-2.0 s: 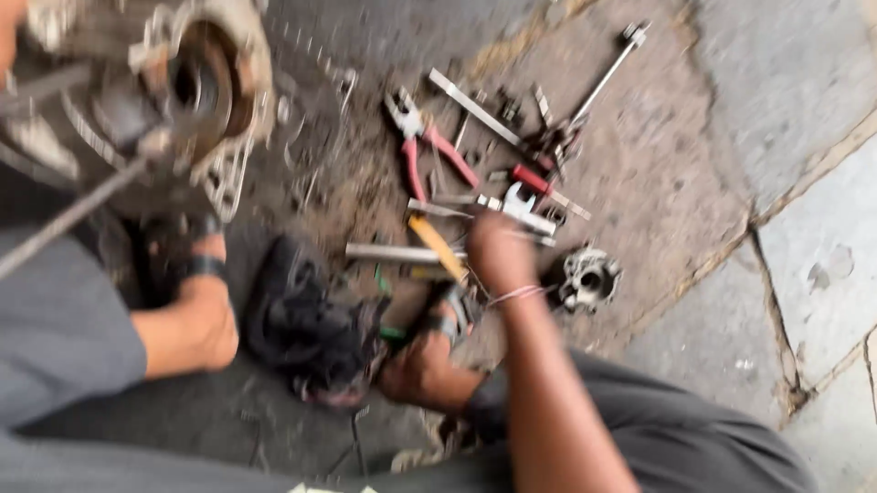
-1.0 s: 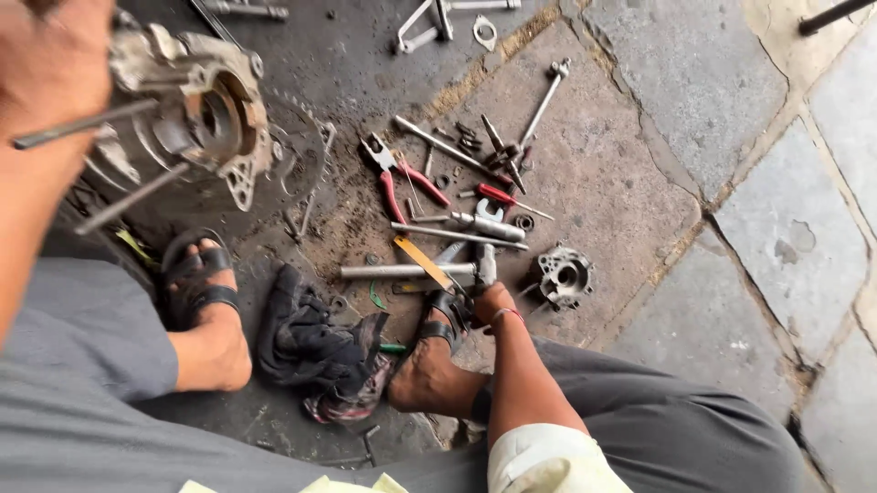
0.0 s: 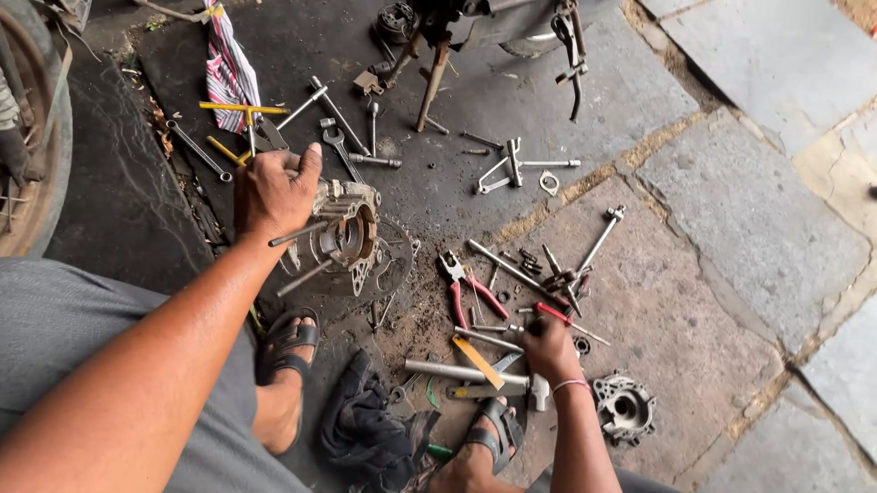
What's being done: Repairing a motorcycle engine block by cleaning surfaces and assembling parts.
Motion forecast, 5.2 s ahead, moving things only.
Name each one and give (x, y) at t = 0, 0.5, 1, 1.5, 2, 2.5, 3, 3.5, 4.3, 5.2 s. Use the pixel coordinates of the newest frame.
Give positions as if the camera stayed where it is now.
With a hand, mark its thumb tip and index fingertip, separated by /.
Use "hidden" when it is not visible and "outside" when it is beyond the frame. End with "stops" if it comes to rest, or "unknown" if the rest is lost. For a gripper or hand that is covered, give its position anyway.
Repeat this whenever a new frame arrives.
metal engine crankcase half with long studs: (333, 233) (321, 220) (322, 211) (321, 213) (323, 214) (341, 220) (340, 220) (338, 212) (336, 207) (332, 214)
thin metal scraper blade: hidden (427, 250) (391, 276) (388, 274) (385, 271) (381, 269) hidden hidden hidden (379, 246)
left hand: (320, 145)/(307, 186) (305, 150)/(300, 189) (297, 169)/(290, 182) (299, 167)/(292, 187) (296, 165)/(294, 186) (305, 171)/(298, 194) stops
right hand: (520, 334)/(532, 335) (404, 250)/(410, 247) (387, 274)/(388, 275) (394, 311)/(380, 281) (416, 286)/(399, 275) (395, 271)/(391, 265) (374, 257)/(377, 262) (380, 272)/(379, 281) (381, 282)/(377, 282) (380, 260)/(381, 261)

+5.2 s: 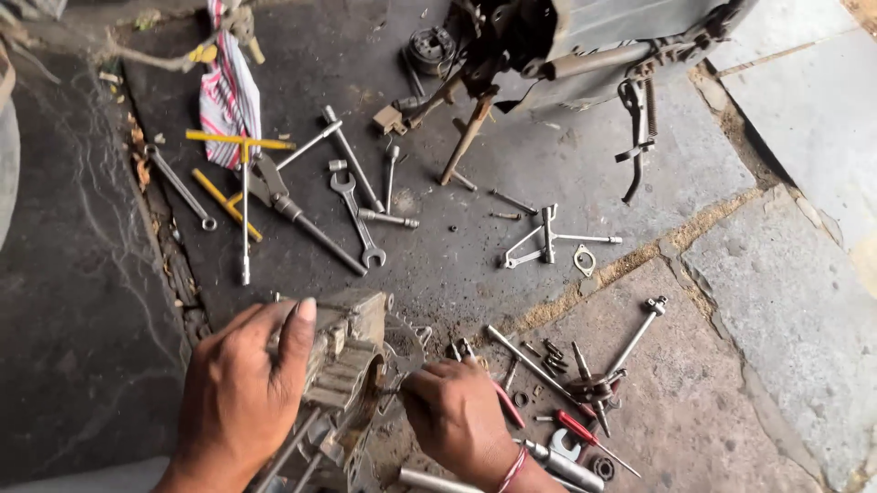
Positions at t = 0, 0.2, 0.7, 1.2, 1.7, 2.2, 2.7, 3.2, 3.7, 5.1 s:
metal engine crankcase half with long studs: (336, 383) (335, 385) (324, 382) (329, 391) (319, 409) (318, 396) (325, 398) (333, 387) (330, 396) (335, 396)
thin metal scraper blade: (393, 392) (386, 395) hidden hidden hidden (383, 382) (373, 395) (365, 423) hidden (349, 450)
left hand: (304, 304)/(296, 316) (304, 305)/(298, 319) (303, 310)/(297, 317) (305, 311)/(291, 313) (313, 322)/(292, 322) (344, 352)/(302, 325) (358, 350)/(312, 327) (356, 349)/(313, 323) (364, 344)/(313, 325) (376, 346)/(319, 317)
right hand: (393, 417)/(395, 415) (389, 418)/(392, 415) (385, 403)/(384, 407) (384, 403)/(389, 400) (387, 412)/(394, 408) (387, 426)/(381, 405) (385, 417)/(384, 400) (387, 446)/(383, 433) (379, 455)/(382, 444) (384, 447)/(373, 437)

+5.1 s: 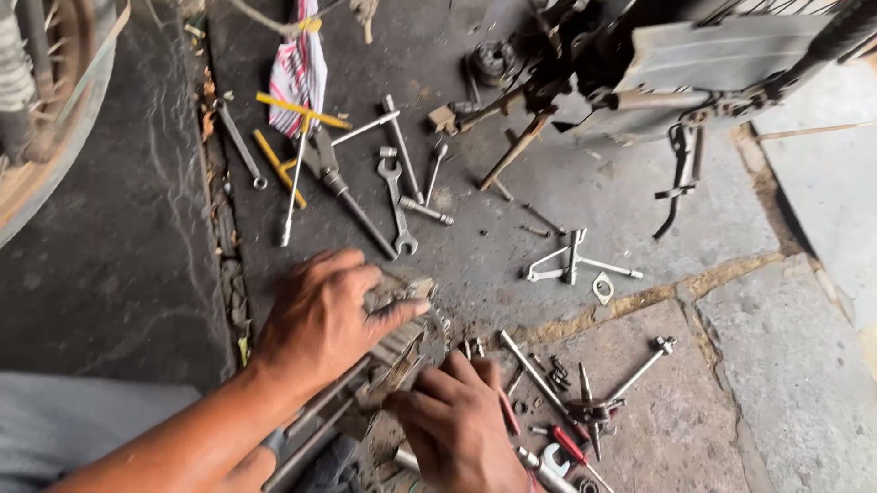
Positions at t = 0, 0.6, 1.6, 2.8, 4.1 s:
metal engine crankcase half with long studs: (373, 356) (401, 331) (370, 359) (375, 354) (376, 348)
thin metal scraper blade: (377, 407) (427, 353) (378, 421) hidden hidden
left hand: (418, 318)/(367, 285) (447, 278)/(389, 276) (403, 323)/(357, 295) (410, 316)/(363, 294) (401, 317)/(360, 297)
right hand: (409, 411)/(400, 400) (448, 374)/(440, 355) (386, 430)/(392, 414) (390, 407)/(391, 396) (387, 404)/(389, 390)

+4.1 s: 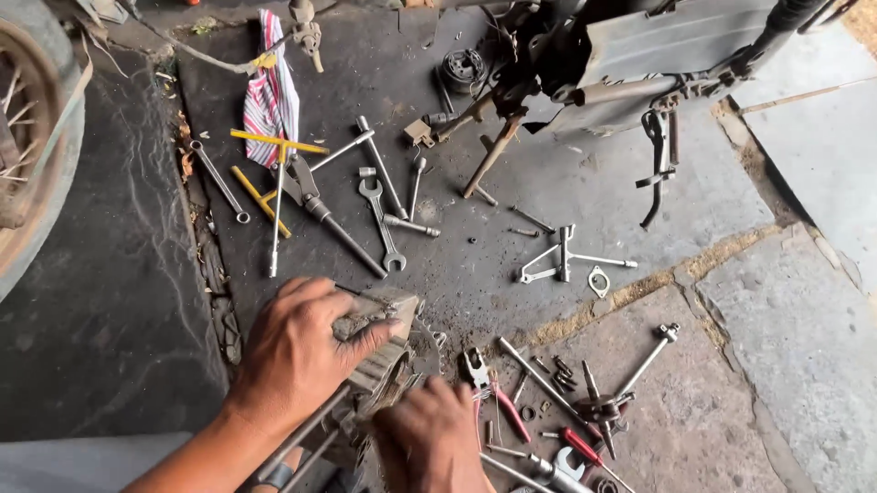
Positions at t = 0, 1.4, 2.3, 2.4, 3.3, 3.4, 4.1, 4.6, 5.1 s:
metal engine crankcase half with long studs: (367, 370) (363, 376) (374, 340) (378, 344) (364, 364) (364, 359) (371, 304) (384, 364) (420, 432)
left hand: (390, 337)/(349, 318) (395, 331)/(351, 308) (405, 301)/(351, 287) (410, 303)/(353, 287) (398, 349)/(370, 287) (396, 353)/(371, 292) (425, 268)/(403, 248) (433, 336)/(411, 275) (447, 396)/(402, 269)
right hand: (385, 426)/(386, 411) (393, 422)/(396, 415) (453, 369)/(461, 388) (446, 406)/(462, 420) outside outside outside outside outside

